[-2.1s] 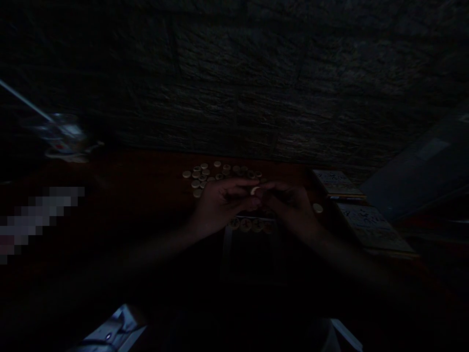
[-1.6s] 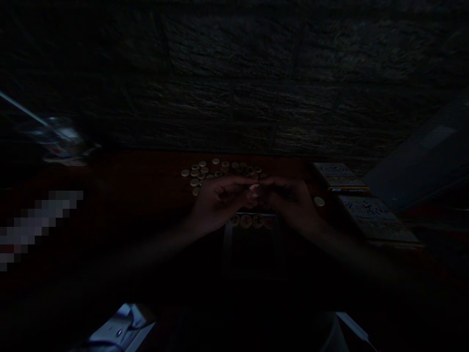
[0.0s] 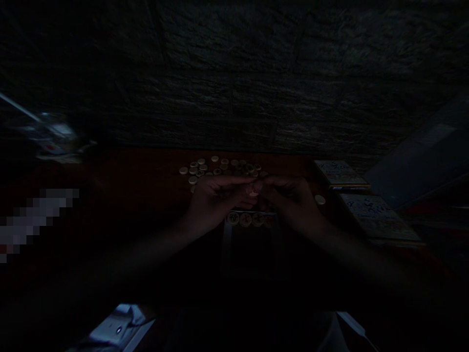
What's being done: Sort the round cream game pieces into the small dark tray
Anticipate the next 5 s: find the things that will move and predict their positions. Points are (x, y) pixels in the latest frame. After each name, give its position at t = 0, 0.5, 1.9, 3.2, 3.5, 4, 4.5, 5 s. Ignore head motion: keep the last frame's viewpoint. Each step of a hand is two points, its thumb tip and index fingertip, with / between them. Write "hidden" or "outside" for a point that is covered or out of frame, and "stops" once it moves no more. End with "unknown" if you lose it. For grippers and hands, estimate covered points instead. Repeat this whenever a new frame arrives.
left hand: (258, 188)/(258, 181) (260, 197)/(259, 178) (260, 204)/(261, 183) (259, 195)/(257, 181) (259, 193)/(259, 185) (260, 198)/(257, 180) (260, 199)/(256, 181) (253, 185)/(255, 178)
right hand: (252, 187)/(251, 194) (249, 194)/(248, 188) (249, 195)/(252, 194) (251, 193)/(256, 184) (252, 189)/(259, 190) (252, 191)/(256, 185) (254, 186)/(254, 185) (254, 187)/(253, 181)

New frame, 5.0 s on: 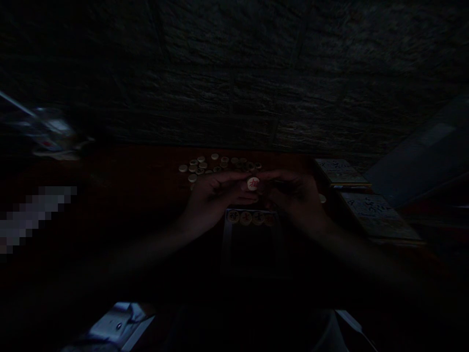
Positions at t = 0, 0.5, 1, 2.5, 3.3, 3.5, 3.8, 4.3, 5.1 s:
left hand: (254, 183)/(256, 176) (257, 185)/(256, 179) (256, 189)/(254, 181) (256, 203)/(258, 184) (255, 202)/(258, 182) (255, 203)/(257, 181) (255, 203)/(257, 182) (255, 204)/(260, 183) (252, 199)/(256, 181)
right hand: (255, 185)/(254, 179) (252, 196)/(252, 180) (252, 201)/(250, 183) (250, 189)/(250, 199) (250, 192)/(250, 198) (249, 193)/(249, 195) (249, 194)/(248, 195) (249, 196)/(247, 193) (249, 196)/(244, 185)

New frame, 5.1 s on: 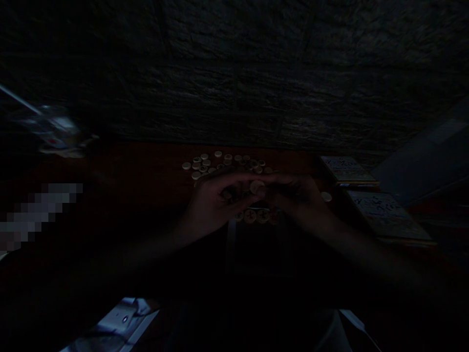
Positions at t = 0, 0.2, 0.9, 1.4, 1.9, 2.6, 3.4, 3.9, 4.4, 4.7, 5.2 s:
left hand: (258, 197)/(262, 178) (257, 196)/(259, 179) (255, 191)/(258, 176) (258, 194)/(264, 180) (254, 189)/(259, 181) (259, 202)/(266, 186) (258, 197)/(262, 180) (255, 188)/(262, 177) (261, 198)/(265, 183) stops
right hand: (255, 194)/(249, 183) (255, 192)/(249, 179) (258, 186)/(253, 179) (257, 186)/(254, 188) (253, 195)/(252, 187) (253, 195)/(258, 197) (254, 193)/(254, 187) (253, 196)/(253, 189) (255, 189)/(256, 194) stops

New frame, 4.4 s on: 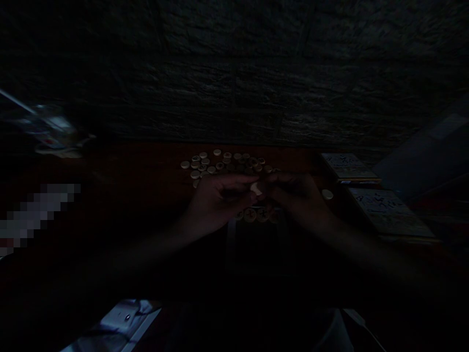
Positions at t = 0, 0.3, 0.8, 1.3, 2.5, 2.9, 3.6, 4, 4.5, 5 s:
round cream game piece with red character: (256, 188) (257, 189) (259, 191) (260, 191) (257, 182) (253, 183) (257, 187) (254, 187) (272, 204) (274, 212)
left hand: (261, 197)/(265, 181) (261, 201)/(265, 183) (261, 200)/(264, 183) (262, 205)/(265, 188) (258, 184)/(260, 174) (259, 182)/(259, 180) (263, 186)/(256, 190) (256, 186)/(258, 188) (264, 210)/(270, 195) (262, 208)/(269, 193)
right hand: (255, 187)/(256, 193) (254, 191)/(256, 194) (253, 192)/(256, 195) (252, 193)/(258, 199) (259, 194)/(252, 176) (258, 197)/(247, 172) (257, 200)/(253, 185) (279, 192)/(272, 185) (288, 218)/(276, 211) (285, 221)/(273, 218)

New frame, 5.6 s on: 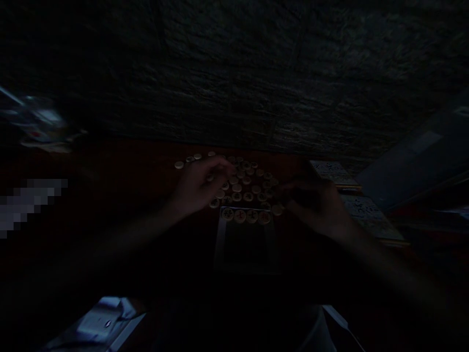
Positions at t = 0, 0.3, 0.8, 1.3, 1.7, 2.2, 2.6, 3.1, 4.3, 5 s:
left hand: (230, 171)/(234, 173) (220, 167)/(225, 171) (229, 187)/(234, 184) (232, 190)/(235, 192) (226, 187)/(233, 186) (221, 178)/(229, 176) (218, 174)/(225, 174) (217, 172)/(224, 173) (222, 168)/(228, 168) (243, 179)/(247, 178)
right hand: (282, 199)/(274, 194) (275, 166)/(267, 165) (262, 183)/(253, 179) (258, 194)/(245, 191) (263, 185)/(250, 181) (279, 172)/(269, 171) (267, 183)/(258, 182) (266, 182)/(265, 188) (253, 171)/(245, 168) (245, 184)/(245, 178)

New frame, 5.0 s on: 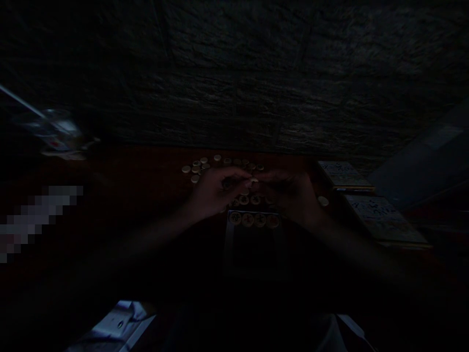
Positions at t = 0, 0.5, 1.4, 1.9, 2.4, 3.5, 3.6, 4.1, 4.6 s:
left hand: (250, 182)/(254, 181) (251, 188)/(254, 179) (253, 186)/(257, 180) (259, 197)/(261, 185) (256, 193)/(260, 187) (257, 190)/(259, 177) (255, 188)/(260, 179) (259, 194)/(261, 181) (259, 193)/(262, 189)
right hand: (252, 187)/(252, 181) (258, 191)/(253, 182) (251, 194)/(250, 187) (251, 189)/(252, 194) (252, 189)/(254, 194) (253, 193)/(251, 185) (252, 195)/(251, 186) (255, 185)/(251, 190) (254, 188)/(255, 195)

